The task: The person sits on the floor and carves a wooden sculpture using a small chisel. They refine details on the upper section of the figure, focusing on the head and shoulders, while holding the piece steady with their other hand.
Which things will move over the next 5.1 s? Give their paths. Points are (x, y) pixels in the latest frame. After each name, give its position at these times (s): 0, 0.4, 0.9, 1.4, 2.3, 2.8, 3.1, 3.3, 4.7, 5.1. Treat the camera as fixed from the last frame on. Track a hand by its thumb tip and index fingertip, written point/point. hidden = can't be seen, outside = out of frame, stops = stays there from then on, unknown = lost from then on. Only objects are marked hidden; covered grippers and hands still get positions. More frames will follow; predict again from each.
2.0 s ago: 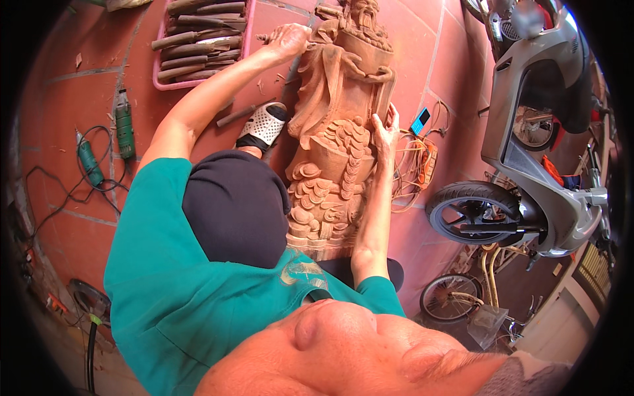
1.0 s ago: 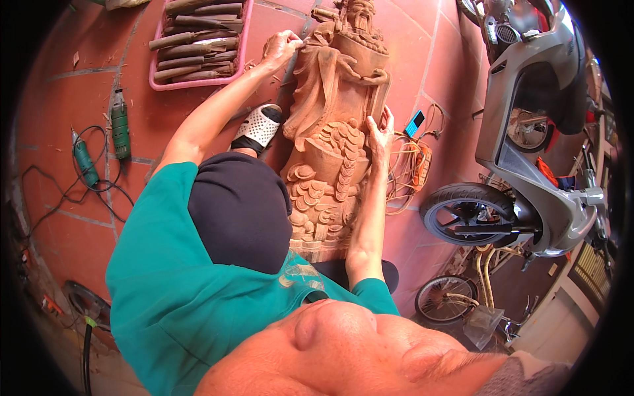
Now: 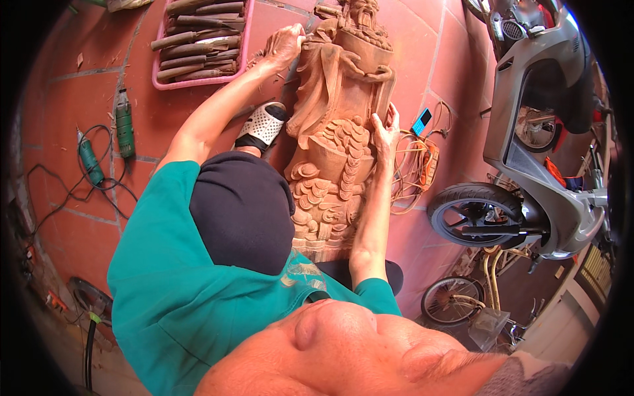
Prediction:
small carving chisel: (283, 46) (297, 44) (291, 46) (296, 48) (279, 68) (282, 74) (297, 56) (281, 73) (299, 61) (311, 50)
left hand: (305, 37)/(300, 36) (308, 45)/(304, 42) (298, 42)/(296, 43) (303, 47)/(301, 48) (285, 63)/(282, 61) (286, 67)/(283, 65) (300, 55)/(297, 55) (287, 71)/(284, 69) (306, 59)/(304, 59) (321, 50)/(316, 50)

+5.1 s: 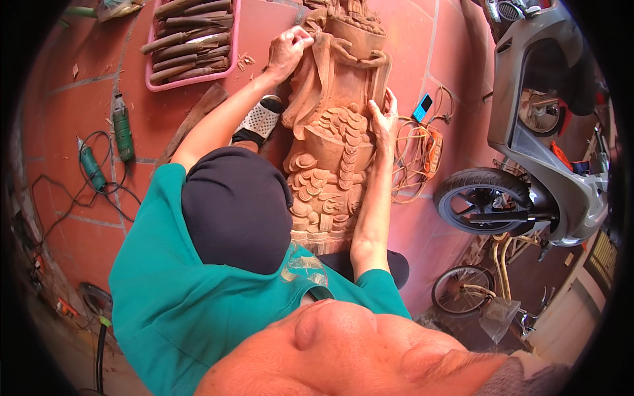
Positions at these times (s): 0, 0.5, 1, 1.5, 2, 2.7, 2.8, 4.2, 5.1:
small carving chisel: (302, 40) (294, 44) (298, 35) (303, 54) (303, 55) (301, 37) (301, 41) (306, 61) (311, 61)
left hand: (312, 39)/(307, 39) (300, 43)/(299, 43) (305, 33)/(301, 33) (310, 54)/(306, 55) (312, 56)/(308, 56) (311, 40)/(308, 41) (312, 45)/(309, 45) (320, 54)/(313, 52) (323, 56)/(319, 54)

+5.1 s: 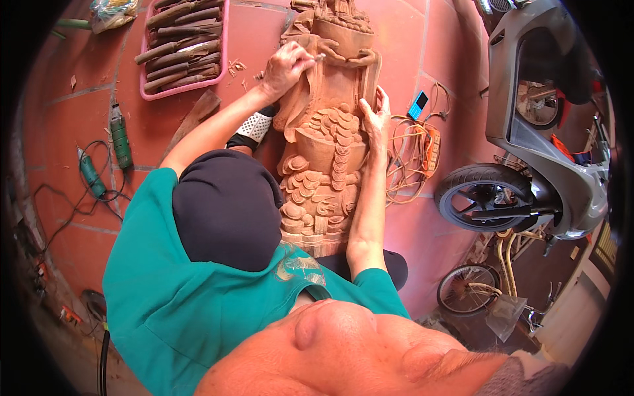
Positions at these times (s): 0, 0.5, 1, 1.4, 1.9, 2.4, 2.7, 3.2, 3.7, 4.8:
small carving chisel: (300, 63) (301, 68) (301, 67) (303, 63) (303, 68) (299, 64) (303, 34) (293, 69) (291, 30) (300, 21)
left hand: (312, 58)/(308, 55) (313, 61)/(307, 59) (314, 62)/(308, 60) (314, 57)/(308, 56) (312, 62)/(307, 60) (309, 61)/(302, 59) (307, 32)/(303, 33) (296, 77)/(301, 65) (296, 38)/(313, 36) (308, 39)/(308, 33)

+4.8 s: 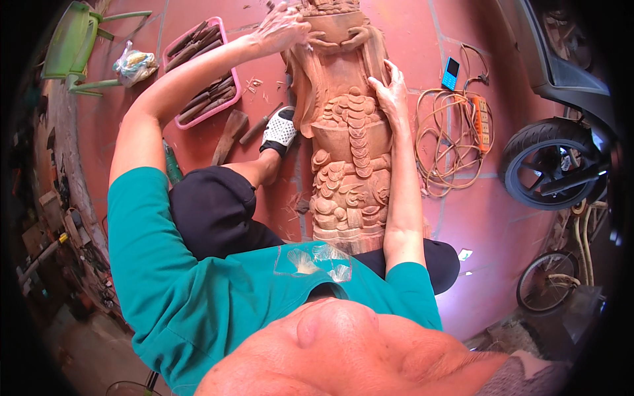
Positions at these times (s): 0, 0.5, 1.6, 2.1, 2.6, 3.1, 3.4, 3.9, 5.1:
small carving chisel: (289, 27) (299, 13) (286, 24) (294, 34) (287, 42) (290, 49) (297, 49) (297, 73) (300, 51)
left hand: (304, 40)/(301, 34) (295, 25)/(294, 19) (302, 33)/(303, 31) (306, 32)/(303, 29) (303, 38)/(304, 36) (308, 44)/(306, 42) (313, 47)/(318, 42) (314, 68)/(312, 64) (303, 56)/(302, 52)

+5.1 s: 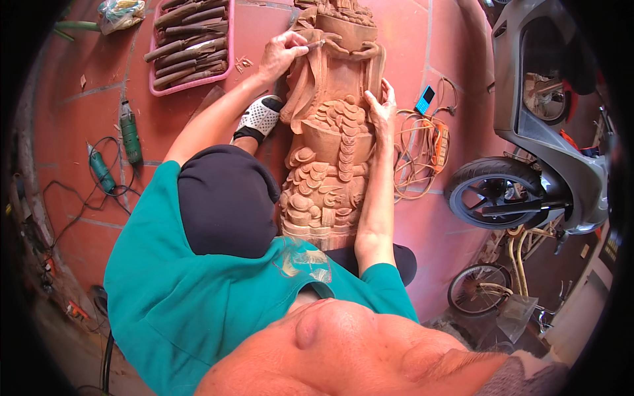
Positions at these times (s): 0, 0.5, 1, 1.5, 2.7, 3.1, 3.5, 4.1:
small carving chisel: (305, 47) (301, 49) (305, 44) (308, 44) (297, 74) (291, 71) (288, 62) (289, 52)
left hand: (306, 52)/(306, 48) (306, 48)/(305, 45) (309, 49)/(306, 46) (310, 45)/(307, 42) (301, 72)/(298, 69) (293, 70)/(292, 67) (292, 60)/(291, 56) (297, 49)/(301, 45)

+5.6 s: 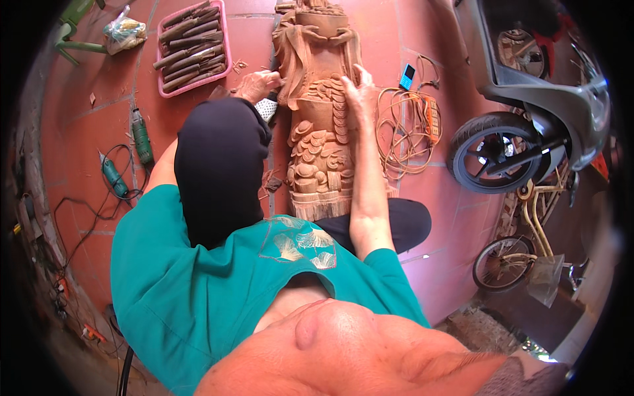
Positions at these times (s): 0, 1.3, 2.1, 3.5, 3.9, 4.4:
small carving chisel: (267, 82) (271, 72) (281, 51) (274, 49) (276, 68) (278, 58)
left hand: (275, 83)/(273, 82) (281, 71)/(277, 71) (289, 52)/(280, 54) (283, 48)/(277, 48) (285, 70)/(278, 69) (287, 60)/(280, 61)
right hand: (341, 76)/(355, 65) (326, 80)/(338, 80) stops

